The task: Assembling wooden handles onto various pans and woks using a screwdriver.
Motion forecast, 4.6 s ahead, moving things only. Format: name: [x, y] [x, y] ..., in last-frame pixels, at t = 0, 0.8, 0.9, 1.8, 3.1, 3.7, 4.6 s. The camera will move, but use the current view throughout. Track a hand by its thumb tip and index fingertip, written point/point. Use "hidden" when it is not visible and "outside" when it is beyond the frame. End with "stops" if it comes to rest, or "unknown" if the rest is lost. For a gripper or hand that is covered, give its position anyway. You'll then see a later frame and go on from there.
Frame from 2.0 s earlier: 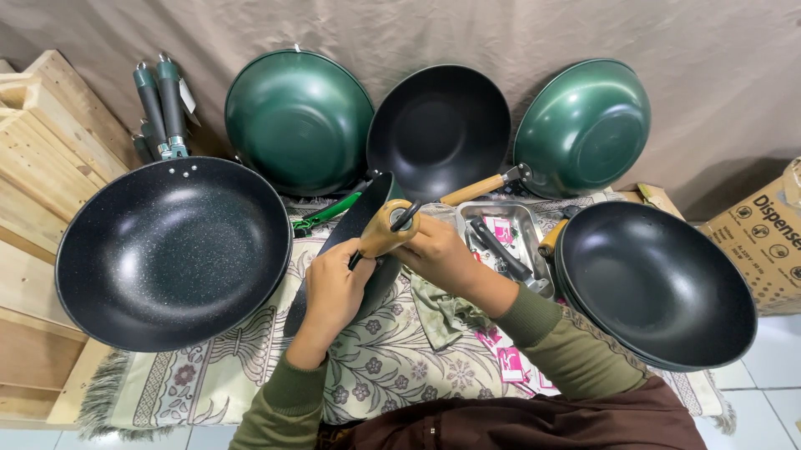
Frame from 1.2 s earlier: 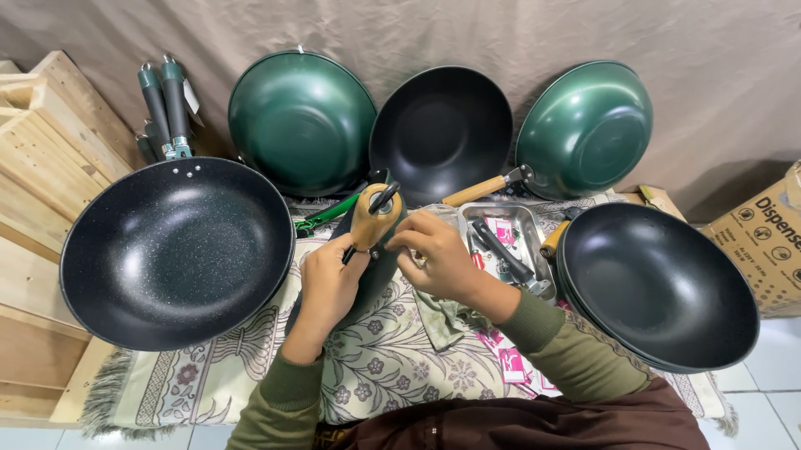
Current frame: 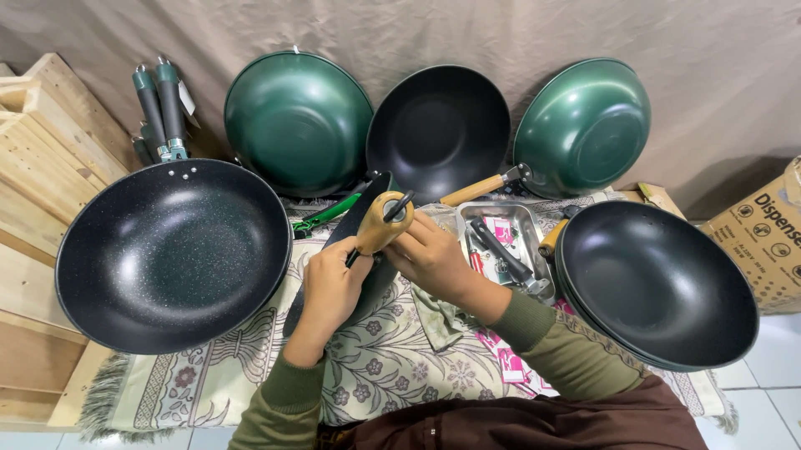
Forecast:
left hand: [362, 254]/[369, 261] [363, 256]/[372, 260] [362, 256]/[371, 258] [370, 257]/[369, 234] [372, 260]/[363, 238] stops
right hand: [383, 239]/[384, 237] [386, 242]/[389, 237] [386, 242]/[390, 237] [386, 247]/[386, 241] [395, 247]/[388, 245] [392, 251]/[395, 250] [402, 248]/[395, 251]

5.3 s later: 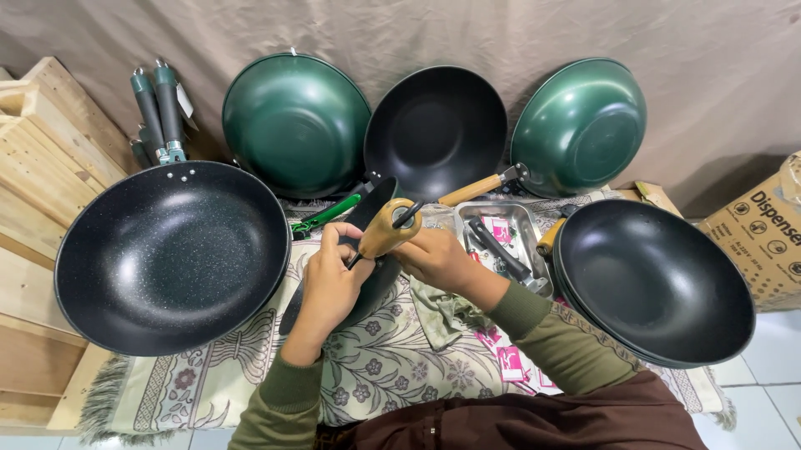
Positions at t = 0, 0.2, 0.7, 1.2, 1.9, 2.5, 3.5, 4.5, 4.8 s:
right hand: [392, 248]/[391, 248] [387, 247]/[395, 248] [397, 245]/[392, 249] [384, 252]/[395, 248] [382, 253]/[394, 249] [390, 248]/[397, 249] [386, 251]/[397, 247] [387, 251]/[396, 247] [378, 261]/[379, 239]

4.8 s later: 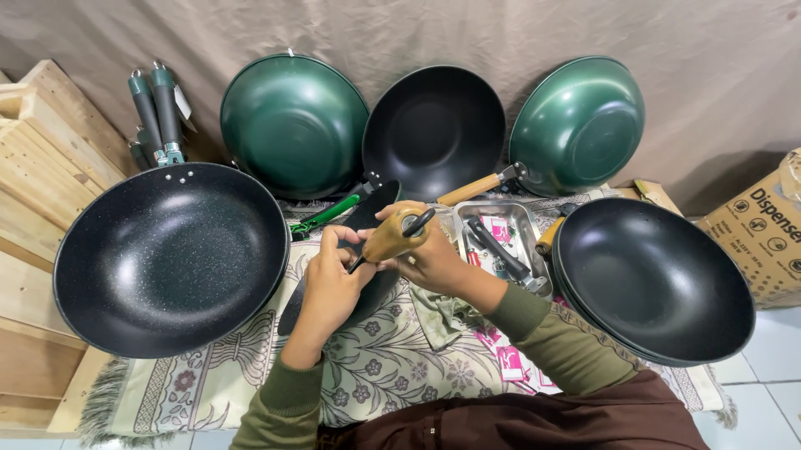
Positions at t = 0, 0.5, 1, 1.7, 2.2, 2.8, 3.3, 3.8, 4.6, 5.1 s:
left hand: [374, 267]/[356, 244] [374, 272]/[366, 256] [371, 257]/[358, 268] [345, 236]/[343, 270] [348, 233]/[343, 270] [352, 234]/[345, 268] [356, 242]/[352, 263] [365, 251]/[356, 266] [369, 257]/[361, 271] [369, 258]/[362, 271]
right hand: [374, 261]/[375, 239] [386, 238]/[383, 219] [390, 228]/[377, 224] [429, 217]/[429, 205] [426, 231]/[424, 232] [429, 236]/[432, 233] [389, 161]/[399, 162] [358, 236]/[357, 240] [365, 246]/[362, 251] [364, 253]/[364, 253]

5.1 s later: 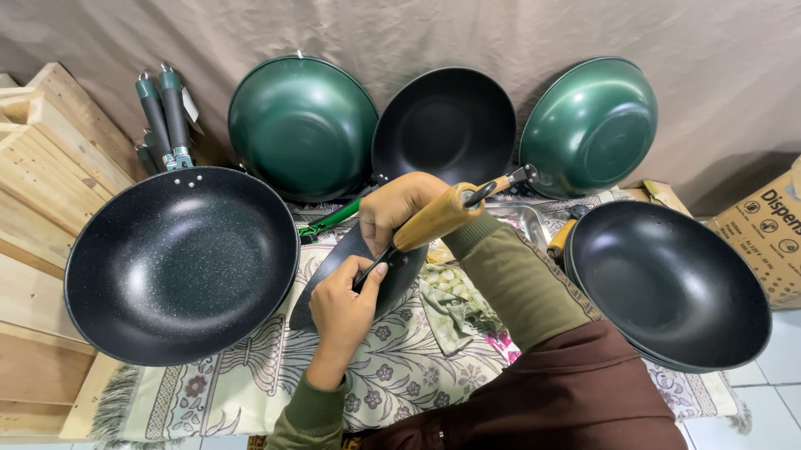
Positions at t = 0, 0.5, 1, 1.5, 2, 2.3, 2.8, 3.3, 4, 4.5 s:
left hand: [384, 264]/[376, 277] [380, 261]/[373, 275] [379, 262]/[381, 263] [358, 253]/[366, 254] [356, 250]/[364, 252] [357, 250]/[364, 253] [361, 251]/[367, 253] [370, 254]/[373, 255] stops
right hand: [376, 257]/[376, 257] [382, 241]/[387, 249] [392, 236]/[384, 248] [431, 198]/[430, 196] [438, 234]/[441, 230] [438, 235]/[440, 232] [437, 224]/[441, 218] [406, 249]/[406, 237] [389, 255]/[389, 251] [384, 254]/[386, 255]

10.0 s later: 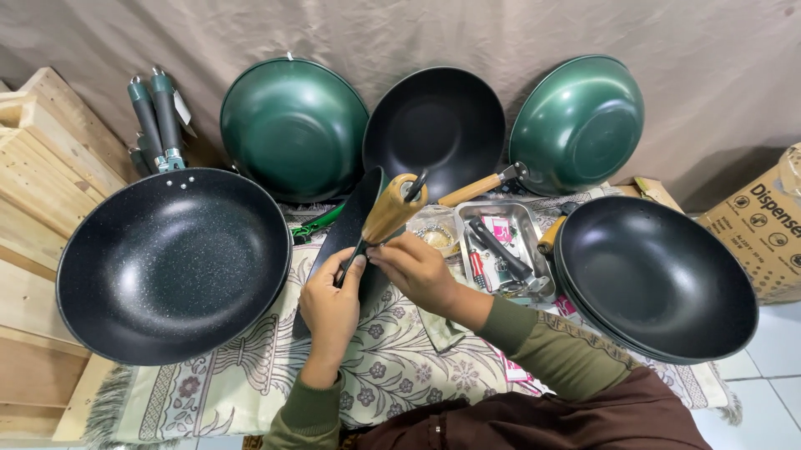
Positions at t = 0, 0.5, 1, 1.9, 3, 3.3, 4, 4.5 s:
green wok with black interior and wooden handle: [353, 246] [351, 245] [357, 260] [329, 247] [410, 301] [416, 303] [410, 316] [409, 316]
small clear plastic container: [433, 231] [433, 231] [430, 235] [381, 219] [387, 214] stops
left hand: [360, 259]/[359, 256] [361, 257]/[360, 254] [344, 257]/[346, 252] [305, 256]/[302, 255] [437, 231]/[446, 222] [388, 231]/[376, 208] [371, 266]/[375, 234] [395, 275]/[391, 240]
right hand: [371, 256]/[369, 250] [373, 254]/[378, 251] [443, 248]/[444, 244] [392, 251]/[380, 231] [440, 243]/[413, 210] [444, 223]/[431, 206] [431, 237]/[425, 227] [476, 249]/[478, 242]

